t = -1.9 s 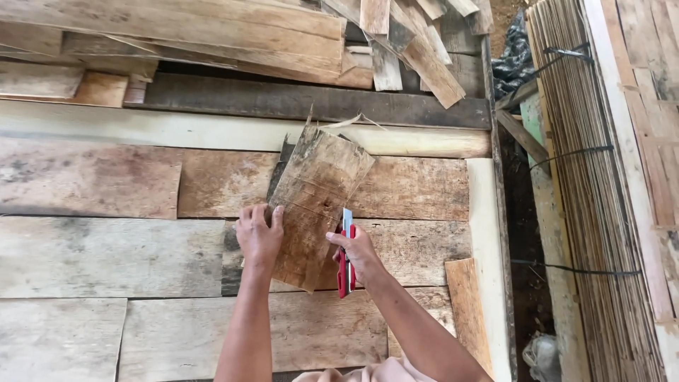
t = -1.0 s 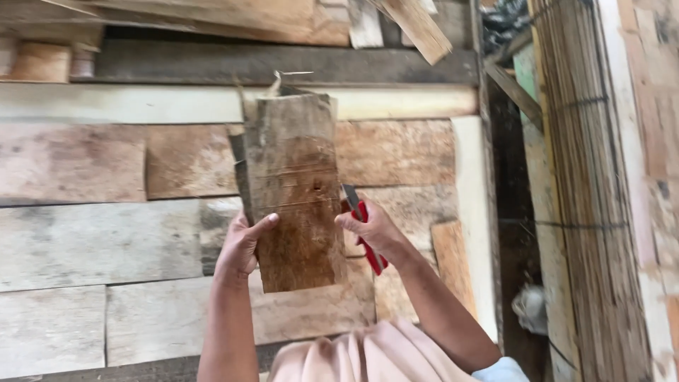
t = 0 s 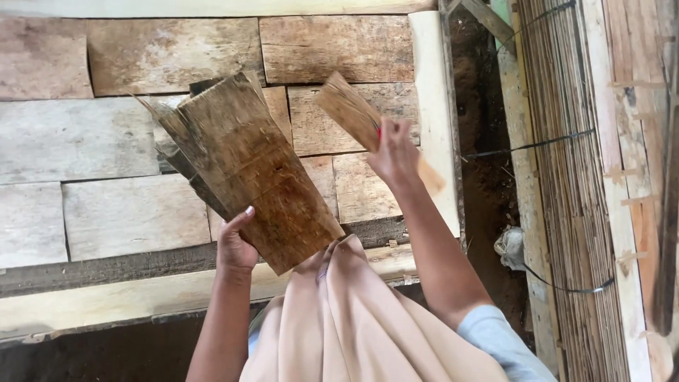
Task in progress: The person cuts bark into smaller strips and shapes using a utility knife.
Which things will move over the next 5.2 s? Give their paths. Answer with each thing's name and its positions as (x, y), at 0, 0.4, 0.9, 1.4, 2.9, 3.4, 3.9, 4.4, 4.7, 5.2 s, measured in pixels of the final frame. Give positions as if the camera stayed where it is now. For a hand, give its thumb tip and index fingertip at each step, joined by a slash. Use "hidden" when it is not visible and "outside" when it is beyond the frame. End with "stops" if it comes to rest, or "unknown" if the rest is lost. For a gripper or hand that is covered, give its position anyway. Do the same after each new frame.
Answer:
stack of wide brown bark sheets: (255, 170) (236, 182) (246, 170) (332, 187) (226, 122) stops
red utility knife: (380, 134) (359, 205) (357, 203) (417, 166) (356, 207) (359, 205) (418, 177) (420, 174) (422, 171) (411, 220)
orange-brown grained bark strip: (373, 129) (357, 112) stops
left hand: (253, 213)/(244, 198) (239, 229)/(230, 216) (243, 219)/(237, 207) (311, 217)/(318, 215) (217, 156)/(194, 143) (337, 228)/(334, 195) (342, 222)/(340, 196) (343, 226)/(340, 199) (340, 218)/(340, 200) (336, 217)/(342, 200)
right hand: (380, 157)/(383, 129) (359, 230)/(356, 193) (356, 227)/(355, 191) (402, 177)/(415, 153) (352, 221)/(348, 188) (347, 217)/(348, 184) (407, 179)/(420, 163) (407, 180)/(420, 163) (407, 179)/(421, 163) (405, 226)/(405, 218)

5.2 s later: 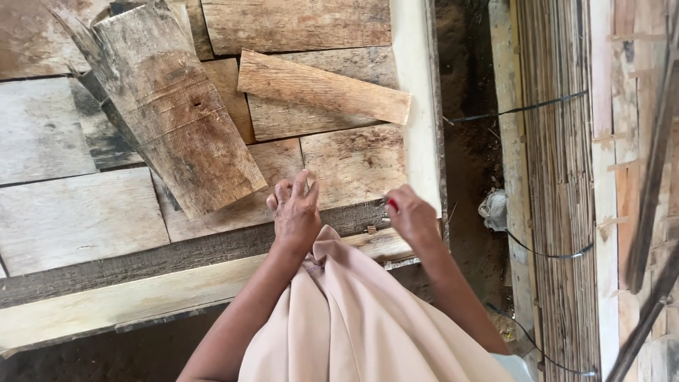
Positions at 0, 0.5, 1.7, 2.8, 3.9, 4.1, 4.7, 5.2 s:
stack of wide brown bark sheets: (172, 111) (172, 111) (172, 111) (182, 120) (455, 142) (484, 144) (444, 80) (435, 36)
red utility knife: (392, 204) (390, 209) (364, 224) (261, 166) (547, 175) (580, 165) (529, 74) (500, 16)
left hand: (311, 207)/(317, 187) (311, 208)/(322, 190) (313, 211)/(323, 195) (177, 156)/(162, 150) (459, 188)/(441, 179) (497, 187)/(475, 180) (473, 119)/(451, 119) (464, 51)/(416, 81)
right hand: (386, 210)/(386, 201) (390, 213)/(390, 208) (371, 234)/(375, 229) (251, 167)/(250, 153) (519, 179)/(516, 170) (550, 162)/(549, 154) (503, 70)/(501, 64) (464, 15)/(478, 24)

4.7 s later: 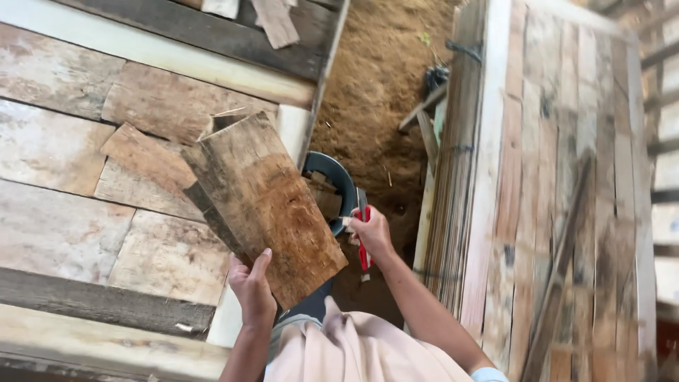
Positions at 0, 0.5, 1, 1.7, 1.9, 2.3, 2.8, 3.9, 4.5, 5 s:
stack of wide brown bark sheets: (271, 207) (308, 166) (249, 102) outside outside outside stops
red utility knife: (363, 233) (363, 178) (331, 115) outside outside outside (221, 8) (241, 13) stops
left hand: (267, 250)/(257, 242) (302, 191)/(270, 200) (247, 133)/(222, 152) (209, 29)/(181, 41) outside/(159, 17) outside (197, 7)/(191, 10) outside outside outside
right hand: (349, 221)/(352, 215) (344, 166)/(352, 177) (311, 134)/(329, 120) (277, 5)/outside outside outside (231, 33)/(219, 27) outside outside outside

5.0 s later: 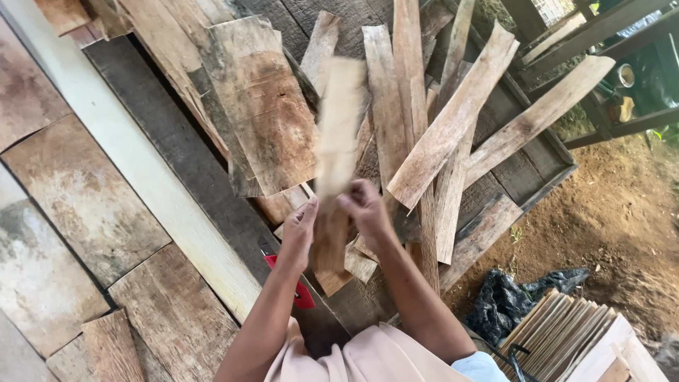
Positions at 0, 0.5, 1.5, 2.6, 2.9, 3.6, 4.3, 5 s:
short pale yellow strip: (337, 159) (423, 263) (479, 239) (400, 209) (382, 175) (366, 191) (328, 211) (366, 246)
tan straight bark strip: (452, 186) (452, 170) (546, 152) (339, 172) (340, 168) (331, 103) (305, 102) (320, 106)
wide pinkish bark strip: (453, 117) (453, 117) (453, 117) (464, 119) (440, 142) (325, 152) (306, 165) (318, 172)
very long tan bark strip: (415, 127) (415, 127) (415, 127) (415, 127) (415, 127) (418, 158) (462, 159) (462, 159)
bark strip with dark end: (388, 122) (388, 122) (388, 122) (388, 122) (388, 122) (388, 122) (400, 144) (362, 156)
left hand: (314, 205)/(324, 203) (360, 245)/(368, 240) (394, 247)/(396, 239) (363, 235)/(361, 241) (354, 222)/(352, 226) (355, 239)/(350, 237) (345, 248)/(334, 239) (369, 249)/(354, 236)
right hand: (336, 200)/(343, 186) (420, 218)/(435, 210) (491, 220)/(512, 220) (427, 152)/(434, 155) (424, 188)/(434, 178) (425, 207)/(430, 196) (420, 206)/(423, 204) (372, 250)/(373, 238)

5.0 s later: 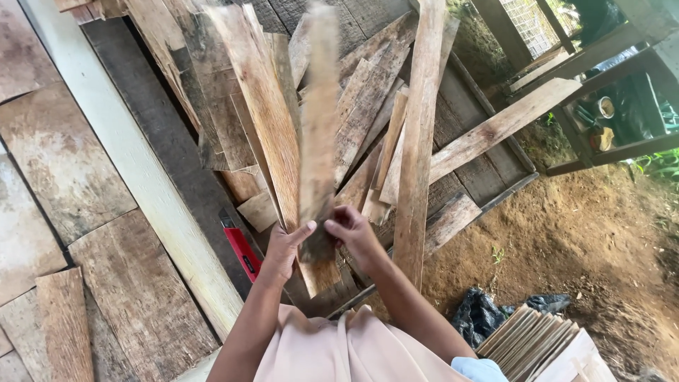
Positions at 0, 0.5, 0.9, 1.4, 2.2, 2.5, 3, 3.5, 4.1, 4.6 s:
short pale yellow strip: (253, 149) (242, 147) (247, 148) (250, 144) (293, 149) (295, 127) (276, 127) (371, 162) (310, 154) (249, 142)
tan straight bark strip: (284, 85) (270, 75) (275, 74) (281, 77) (326, 86) (348, 95) (385, 110) (420, 124) hidden hidden
wide pinkish bark strip: (271, 138) (254, 122) (256, 116) (264, 124) (307, 123) (316, 106) (298, 108) (406, 136) (338, 130) (271, 122)
very long tan bark strip: (417, 149) (419, 156) (449, 166) (440, 174) stops
bark strip with dark end: (318, 133) (301, 142) (307, 141) (317, 142) (357, 133) hidden hidden hidden (429, 107) (345, 91)
slim cream bark strip: (393, 170) (393, 170) (393, 170) (421, 114) (443, 116) (356, 127) (339, 134) (431, 170) (385, 110) (313, 97)
short black-edged bark strip: (443, 225) (443, 225) (443, 225) (443, 225) (443, 225) (443, 225) (434, 232) (438, 240) (365, 211) (319, 200)
left hand: (321, 223)/(309, 211) (310, 234)/(299, 225) (314, 234)/(302, 221) (321, 233)/(310, 218) (339, 227)/(331, 214) (347, 212)/(340, 202) (332, 213)/(325, 208) (372, 249)/(368, 231) (354, 242)/(346, 232) (316, 231)/(305, 223)
right hand: (324, 226)/(328, 216) (407, 206)/(423, 187) (403, 223)/(422, 208) (370, 190)/(388, 177) (405, 188)/(414, 179) (343, 220)/(352, 207) (436, 228)/(460, 226) (429, 243)/(443, 245) (415, 216)/(439, 211) (381, 194)/(389, 186)

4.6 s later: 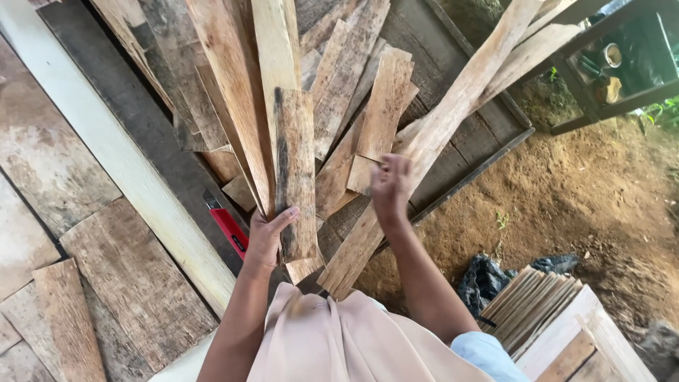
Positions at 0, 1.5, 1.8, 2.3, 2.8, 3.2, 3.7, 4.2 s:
short pale yellow strip: (223, 122) (179, 138) (207, 136) (206, 147) (191, 133) (189, 135) (201, 141) (174, 146)
wide pinkish bark strip: (236, 95) (192, 113) (217, 108) (209, 113) (196, 105) (194, 107) (192, 87) (162, 85)
bark strip with dark end: (293, 48) hidden (258, 51) (250, 51) hidden hidden hidden hidden
slim cream bark strip: (275, 64) (219, 69) (242, 64) (230, 59) (224, 53) (217, 55) (212, 24) (185, 14)
short black-edged bark strip: (296, 175) (258, 181) (274, 178) (261, 201) hidden hidden hidden hidden
short orange strip with knot: (364, 175) (367, 146) (307, 151) (280, 176) (268, 182) (265, 179) (242, 168) (222, 176)
broad beige bark strip: (337, 170) (337, 170) (337, 170) (337, 170) (357, 153) (361, 152) (268, 164) (249, 163)
left hand: (301, 209)/(290, 201) (273, 215)/(261, 207) (286, 214)/(275, 205) (268, 227)/(263, 218) (277, 222)/(263, 210) (278, 215)/(265, 205) (283, 214)/(275, 209) (265, 229)/(255, 223)
right hand: (369, 167)/(377, 159) (352, 175)/(364, 147) (321, 184)/(325, 147) (297, 195)/(297, 175) (306, 186)/(317, 188) (333, 192)/(337, 185) (298, 221)/(292, 218) (342, 160)/(344, 151)

